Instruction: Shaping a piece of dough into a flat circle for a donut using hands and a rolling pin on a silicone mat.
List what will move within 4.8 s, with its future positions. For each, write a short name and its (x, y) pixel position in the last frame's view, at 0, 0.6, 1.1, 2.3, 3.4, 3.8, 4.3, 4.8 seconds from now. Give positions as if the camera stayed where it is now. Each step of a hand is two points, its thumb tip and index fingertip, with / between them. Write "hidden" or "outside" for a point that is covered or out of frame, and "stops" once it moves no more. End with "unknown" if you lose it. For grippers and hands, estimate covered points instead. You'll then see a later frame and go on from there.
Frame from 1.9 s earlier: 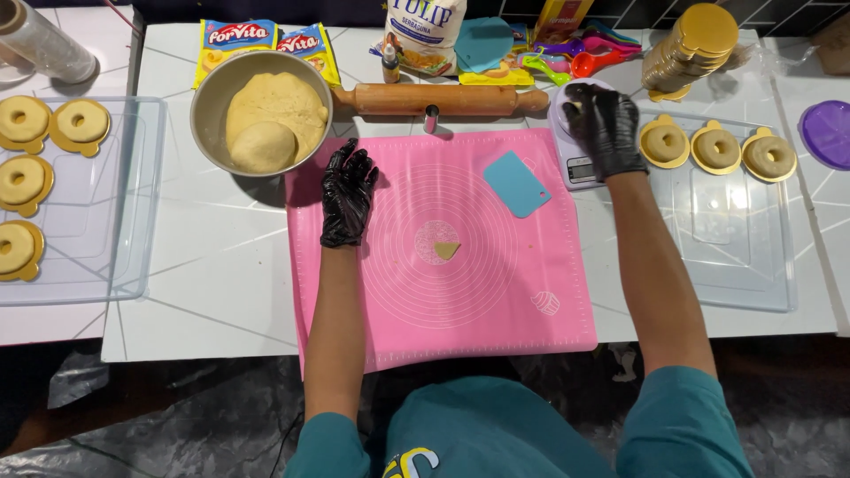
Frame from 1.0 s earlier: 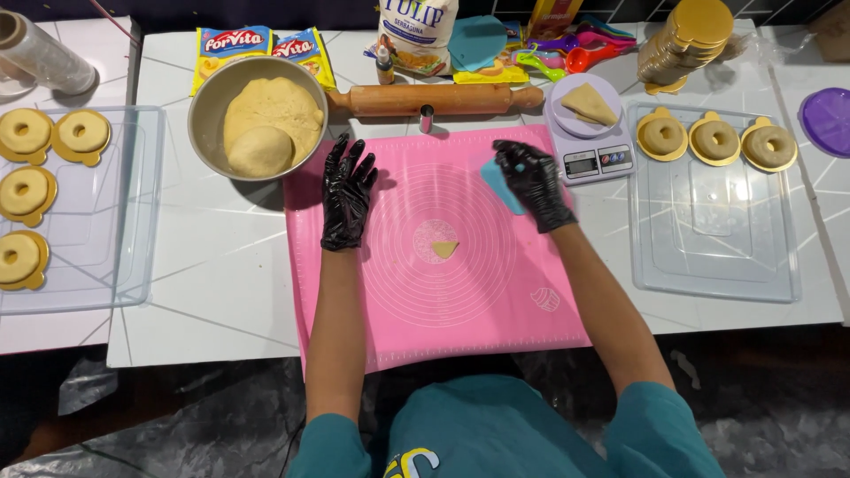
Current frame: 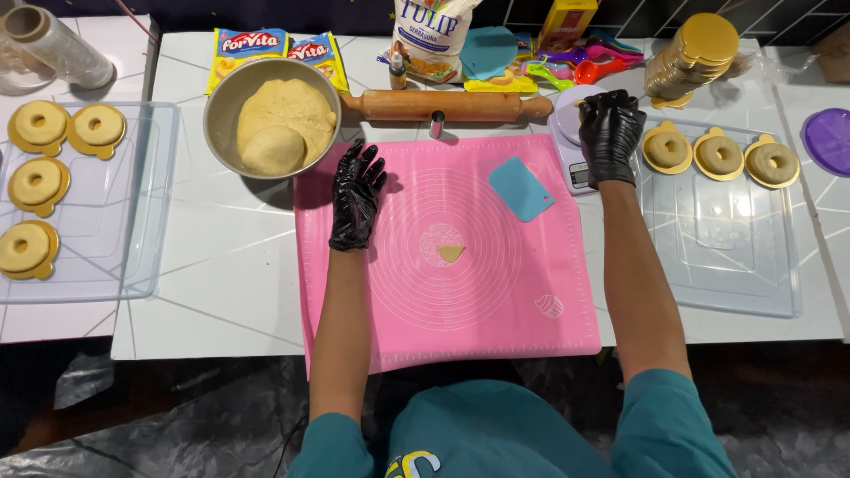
large piece of dough: (583, 109) (416, 178) (420, 192) stops
blue plastic dough scraper: (521, 189) (521, 189) (511, 186) (460, 174) (495, 186) (476, 233) (491, 188) (511, 194)
right hand: (583, 106)/(590, 105) (430, 155)/(429, 157) (509, 182)/(525, 165) (458, 176)/(466, 145) (482, 178)/(482, 176) (462, 234)/(486, 229) (479, 182)/(484, 159) (426, 182)/(428, 159)

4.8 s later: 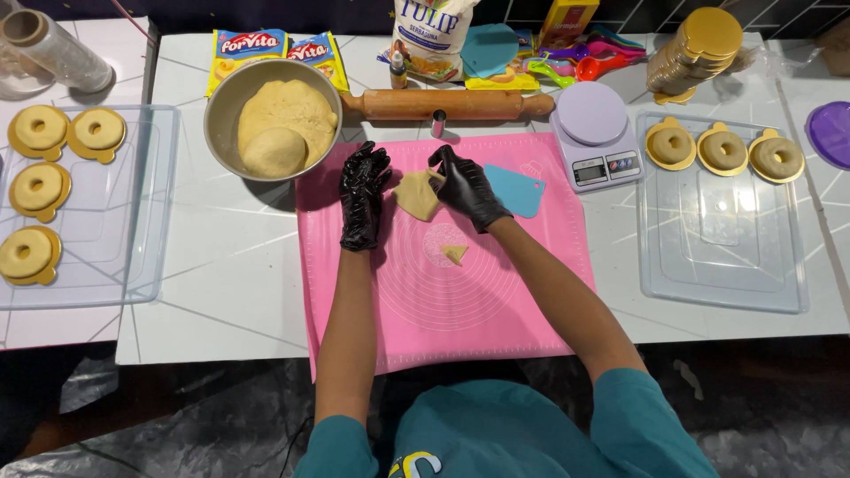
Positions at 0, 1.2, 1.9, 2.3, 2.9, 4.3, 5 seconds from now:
large piece of dough: (418, 193) (599, 116) stops
small dough scrap: (456, 252) (456, 252) (454, 230) (455, 171) (427, 175) hidden hidden
left hand: (364, 162)/(365, 145) (368, 165)/(371, 146) (383, 171)/(374, 145) (434, 190)/(421, 156) (444, 178)/(434, 169) (301, 134)/(270, 114) (310, 131)/(273, 111)
right hand: (431, 181)/(433, 158) (543, 151)/(540, 145) (451, 241)/(449, 230) (455, 177)/(456, 167) (461, 180)/(463, 165) (456, 189)/(457, 180) (498, 161)/(499, 152)

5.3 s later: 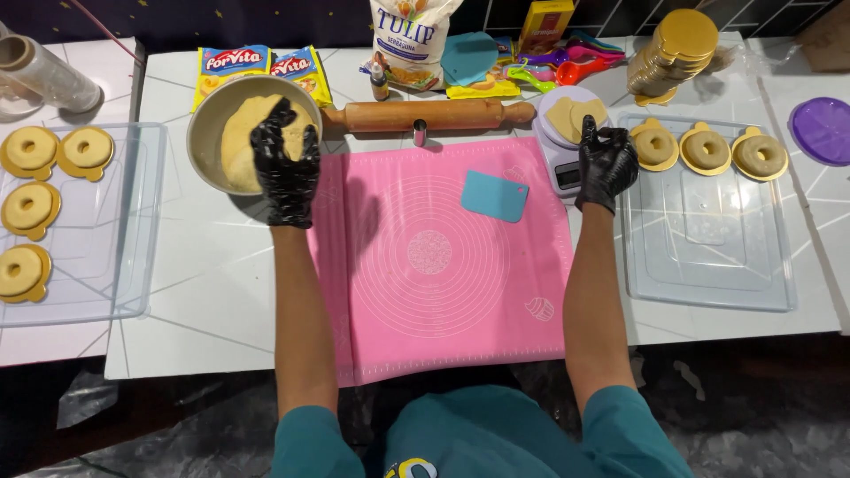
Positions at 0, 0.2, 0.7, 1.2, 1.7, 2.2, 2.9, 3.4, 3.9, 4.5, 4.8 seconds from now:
large piece of dough: (575, 118) (571, 118) (500, 114) (394, 179) (392, 191) (410, 191) (434, 187) (404, 190) (420, 182) (440, 173) (430, 180)
left hand: (308, 122)/(290, 108) (366, 139)/(352, 120) (422, 180)/(405, 148) (415, 186)/(400, 150) (401, 174)/(403, 150) (391, 160)/(407, 148) (394, 167)/(432, 158) (374, 163)/(418, 145) (379, 172)/(401, 145) (459, 180)/(456, 169) (454, 190)/(453, 179)
right hand: (584, 116)/(598, 132) (574, 122)/(591, 129) (523, 101)/(532, 88) (411, 175)/(411, 159) (401, 193)/(406, 165) (399, 204)/(405, 173) (452, 191)/(462, 175) (406, 208)/(409, 178) (421, 186)/(418, 163) (469, 177)/(438, 167) (457, 186)/(446, 170)

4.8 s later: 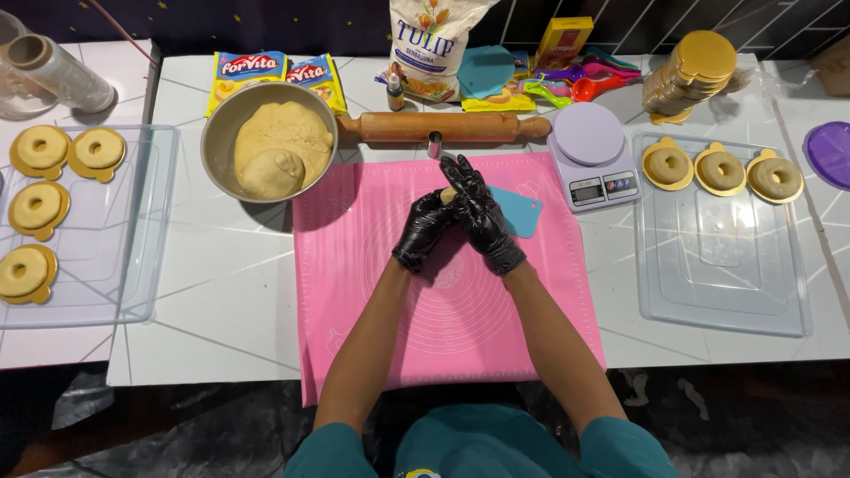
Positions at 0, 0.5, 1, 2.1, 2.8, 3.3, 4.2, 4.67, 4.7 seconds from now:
large piece of dough: (449, 195) (457, 206) (453, 192) (445, 179) (453, 195) (478, 197) (469, 201) stops
left hand: (476, 207)/(475, 196) (472, 197)/(479, 201) (456, 182)/(463, 192) (449, 171)/(454, 175) (450, 192)/(443, 189) (425, 182)/(431, 186) (413, 167)/(423, 173) stops
right hand: (471, 199)/(461, 183) (484, 202)/(481, 182) (438, 211)/(449, 184) (447, 203)/(461, 174) (429, 216)/(453, 159) (446, 202)/(462, 199) (434, 206)/(445, 195) (440, 206)/(453, 215) (437, 204)/(450, 211)

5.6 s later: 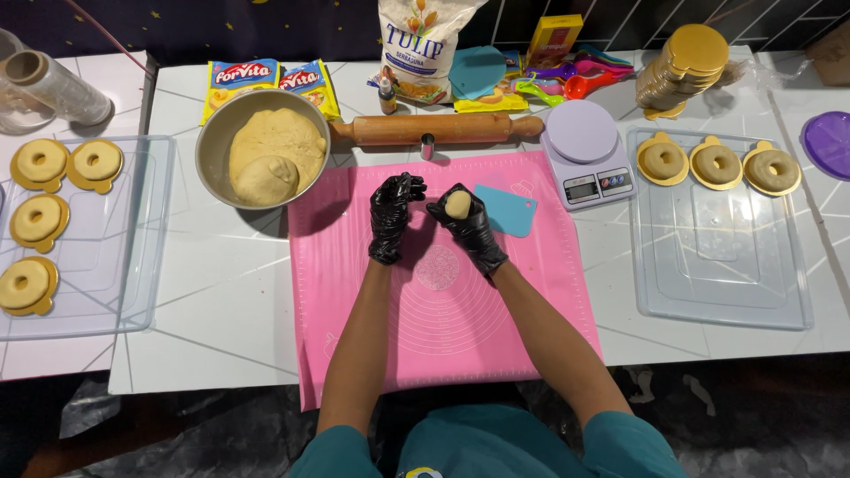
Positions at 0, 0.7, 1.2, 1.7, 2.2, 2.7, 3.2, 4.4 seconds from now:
large piece of dough: (457, 204) (456, 203) (453, 197) (473, 222) (463, 199) (467, 220) (446, 203) (458, 196)
right hand: (424, 208)/(439, 200) (426, 208)/(439, 199) (443, 192)/(442, 172) (476, 184)/(472, 215) (476, 173)/(457, 176) (472, 182)/(462, 203) (464, 184)/(445, 195) (470, 178)/(449, 177)

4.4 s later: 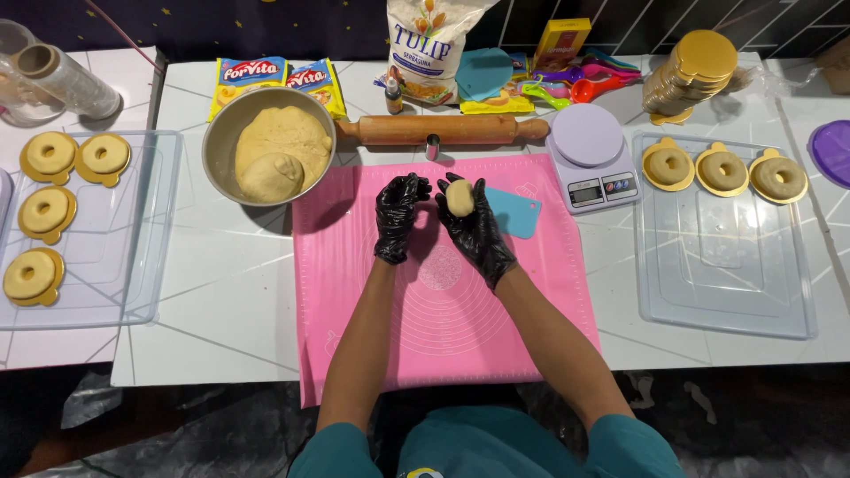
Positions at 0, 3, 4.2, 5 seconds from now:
large piece of dough: (460, 198) (455, 208) (445, 185) (448, 187)
right hand: (471, 180)/(450, 178) (462, 174)/(447, 184) (458, 168)/(441, 168) (452, 164)/(437, 166)

